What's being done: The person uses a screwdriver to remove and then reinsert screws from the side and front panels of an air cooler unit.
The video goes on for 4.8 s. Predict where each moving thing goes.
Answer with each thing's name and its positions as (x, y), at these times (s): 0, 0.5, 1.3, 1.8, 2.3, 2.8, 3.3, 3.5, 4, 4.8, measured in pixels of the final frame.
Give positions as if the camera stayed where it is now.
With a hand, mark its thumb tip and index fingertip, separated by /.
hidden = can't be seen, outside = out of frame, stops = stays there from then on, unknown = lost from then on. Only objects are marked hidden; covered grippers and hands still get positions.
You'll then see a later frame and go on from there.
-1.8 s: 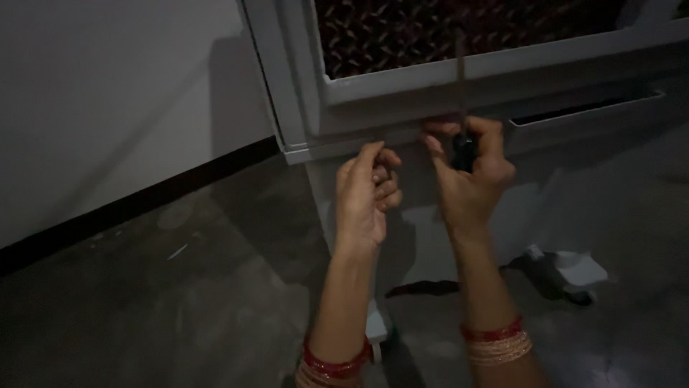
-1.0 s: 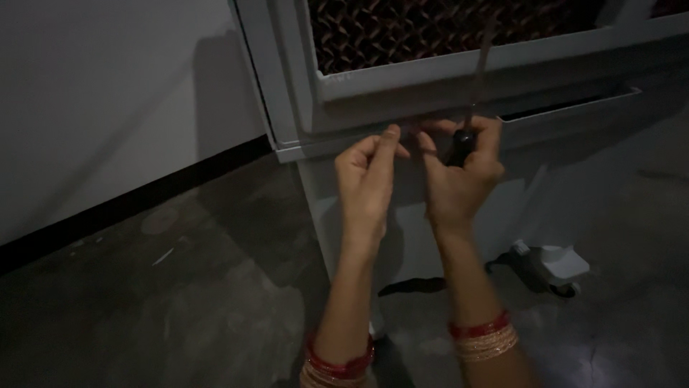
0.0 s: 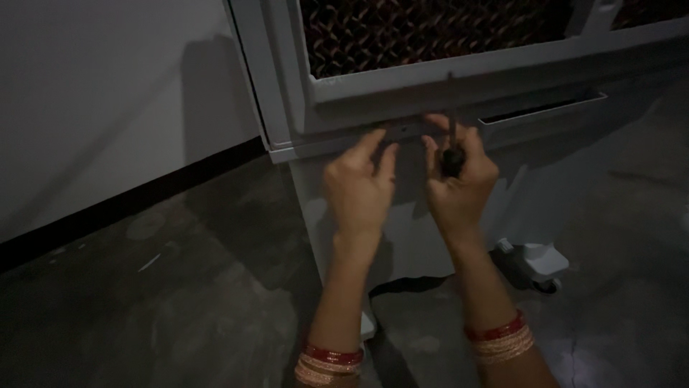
green-handled screwdriver: (453, 144) (433, 176) (488, 91) (469, 82) (460, 85) (454, 95) (461, 186) (447, 177) (472, 146) (463, 141)
small dark screw: hidden hidden hidden hidden hidden hidden (385, 181) (386, 176) (396, 162) (413, 140)
left hand: (395, 142)/(384, 126) (399, 152)/(393, 132) (400, 143)/(395, 127) (385, 146)/(380, 136) (387, 134)/(359, 99) (381, 138)/(349, 72) (339, 164)/(381, 155) (315, 158)/(383, 140) (423, 151)/(374, 105) (365, 112)/(396, 62)
right hand: (428, 145)/(438, 133) (433, 154)/(434, 156) (458, 79)/(488, 41) (446, 79)/(466, 49) (446, 87)/(464, 54) (436, 100)/(456, 50) (398, 178)/(412, 163) (394, 186)/(404, 160) (422, 156)/(425, 145) (414, 143)/(424, 139)

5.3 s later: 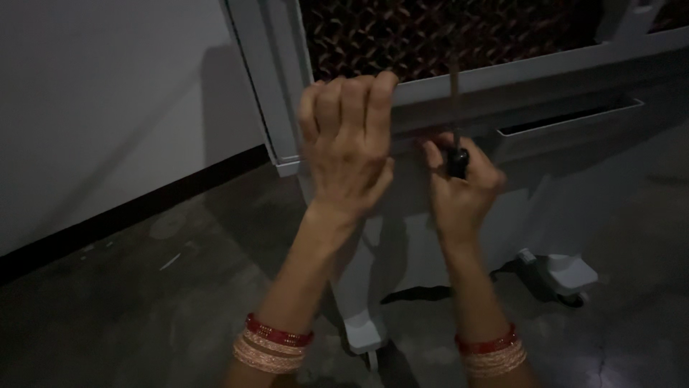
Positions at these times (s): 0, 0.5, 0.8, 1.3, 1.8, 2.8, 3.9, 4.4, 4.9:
green-handled screwdriver: (456, 143) (455, 155) (438, 154) (454, 155) (439, 163) (425, 155) (426, 169) (427, 171) (421, 168)
left hand: (362, 116)/(387, 72) (375, 123)/(400, 79) (392, 122)/(403, 77) (382, 125)/(401, 79) (387, 124)/(398, 80) (383, 118)/(396, 77) (403, 115)/(400, 75) (400, 109)/(401, 74) (397, 111)/(399, 72)
right hand: (423, 143)/(433, 139) (426, 145)/(440, 146) (423, 145)/(437, 155) (411, 149)/(439, 141) (427, 148)/(439, 150) (423, 148)/(428, 152) (425, 150)/(432, 149) (425, 142)/(436, 140) (425, 142)/(431, 144)

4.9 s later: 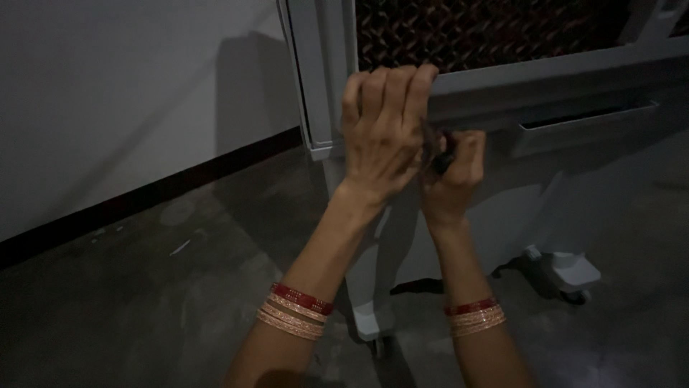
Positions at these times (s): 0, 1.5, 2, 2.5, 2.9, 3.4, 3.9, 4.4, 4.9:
green-handled screwdriver: (437, 158) (501, 210) (498, 199) (497, 201) (504, 199) (496, 197) (490, 187) (488, 190) (486, 194)
left hand: (421, 102)/(428, 64) (415, 154)/(435, 158) (439, 144)/(443, 146) (439, 145)/(444, 143) (438, 143)/(445, 142) (437, 144)/(445, 141) (441, 144)/(455, 146) (451, 150)/(464, 151) (451, 152)/(469, 150)
right hand: (442, 134)/(448, 137) (510, 233)/(521, 205) (509, 222)/(520, 205) (504, 227)/(516, 206) (507, 229)/(528, 206) (502, 226)/(517, 202) (492, 206)/(505, 182) (497, 216)/(520, 204) (497, 226)/(512, 195)

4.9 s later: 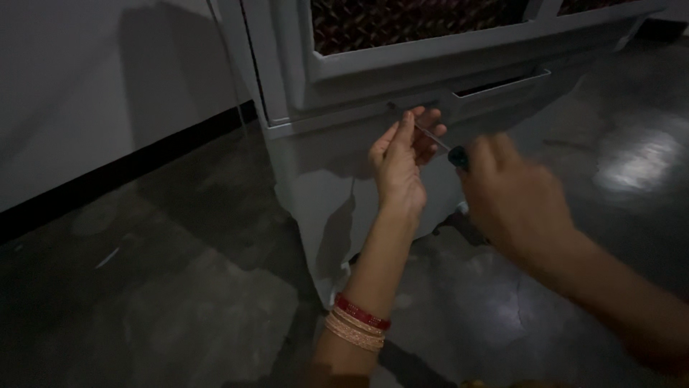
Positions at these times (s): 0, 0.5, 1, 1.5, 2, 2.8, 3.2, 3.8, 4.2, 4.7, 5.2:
green-handled screwdriver: (448, 150) (453, 148) (459, 149) (460, 154) (464, 154) (463, 164) (454, 161) (458, 156) (448, 171) (453, 171) (459, 162)
small dark screw: (393, 106) (397, 107) (401, 107) (407, 107) (406, 108) (411, 109) (405, 108) (400, 110) (402, 112) (404, 110) (406, 107)
left hand: (406, 113)/(422, 110) (411, 112)/(425, 111) (415, 110)/(428, 108) (419, 110)/(429, 111) (417, 109)/(430, 110) (419, 109)/(434, 111) (413, 106)/(425, 109) (407, 109)/(424, 109) (409, 110)/(429, 110) (412, 111)/(432, 107) (403, 109)/(421, 106)
right hand: (461, 181)/(472, 148) (458, 175)/(475, 146) (469, 155)/(474, 152) (466, 164)/(481, 158) (469, 166)/(481, 160) (466, 185)/(479, 174) (464, 184)/(471, 165) (462, 172)/(464, 175) (448, 186)/(464, 167) (451, 187)/(466, 169) (474, 177)/(480, 165)

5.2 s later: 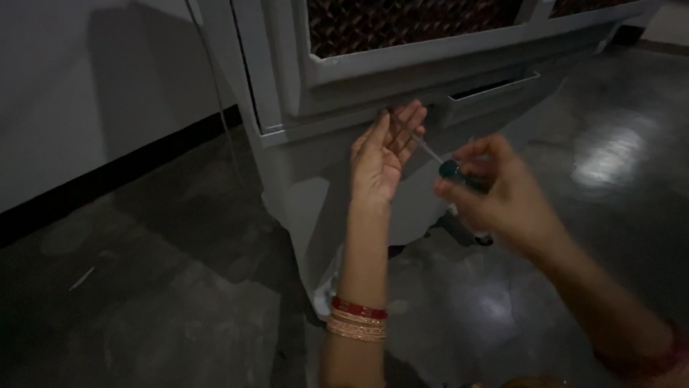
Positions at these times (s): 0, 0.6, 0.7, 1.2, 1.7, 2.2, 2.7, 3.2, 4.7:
green-handled screwdriver: (440, 162) (440, 158) (442, 162) (430, 157) (448, 169) (423, 184) (419, 174) (417, 168) (408, 167)
small dark screw: (386, 110) (384, 108) (386, 110) (373, 115) (386, 124) (381, 127) (374, 126) (372, 124) (369, 117)
left hand: (383, 112)/(400, 108) (381, 113)/(399, 108) (383, 113)/(401, 108) (345, 102)/(359, 44) (340, 91)/(366, 59) (336, 100)/(362, 64) (335, 98)/(355, 64) (339, 100)/(356, 65) (341, 85)/(351, 55)
right hand: (455, 175)/(460, 163) (456, 168)/(458, 166) (443, 189)/(456, 168) (433, 173)/(448, 157) (473, 160)/(480, 184) (422, 197)/(429, 190) (431, 167)/(426, 180) (424, 194)/(419, 162) (411, 177)/(419, 169)

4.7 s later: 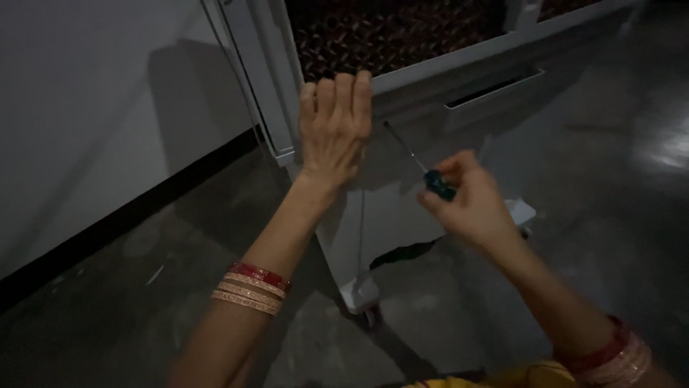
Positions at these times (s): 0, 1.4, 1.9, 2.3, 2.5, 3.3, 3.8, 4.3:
left hand: (355, 97)/(362, 69) (349, 104)/(359, 77) (344, 100)/(356, 75) (348, 100)/(357, 77) (344, 98)/(356, 75) (344, 99)/(357, 73) (348, 97)/(352, 83) (350, 98)/(357, 91)
right hand: (429, 181)/(437, 172) (434, 191)/(434, 194) (425, 194)/(431, 192) (429, 184)/(438, 179) (423, 188)/(434, 180) (427, 187)/(436, 181) (426, 183)/(427, 169) (415, 189)/(419, 191)

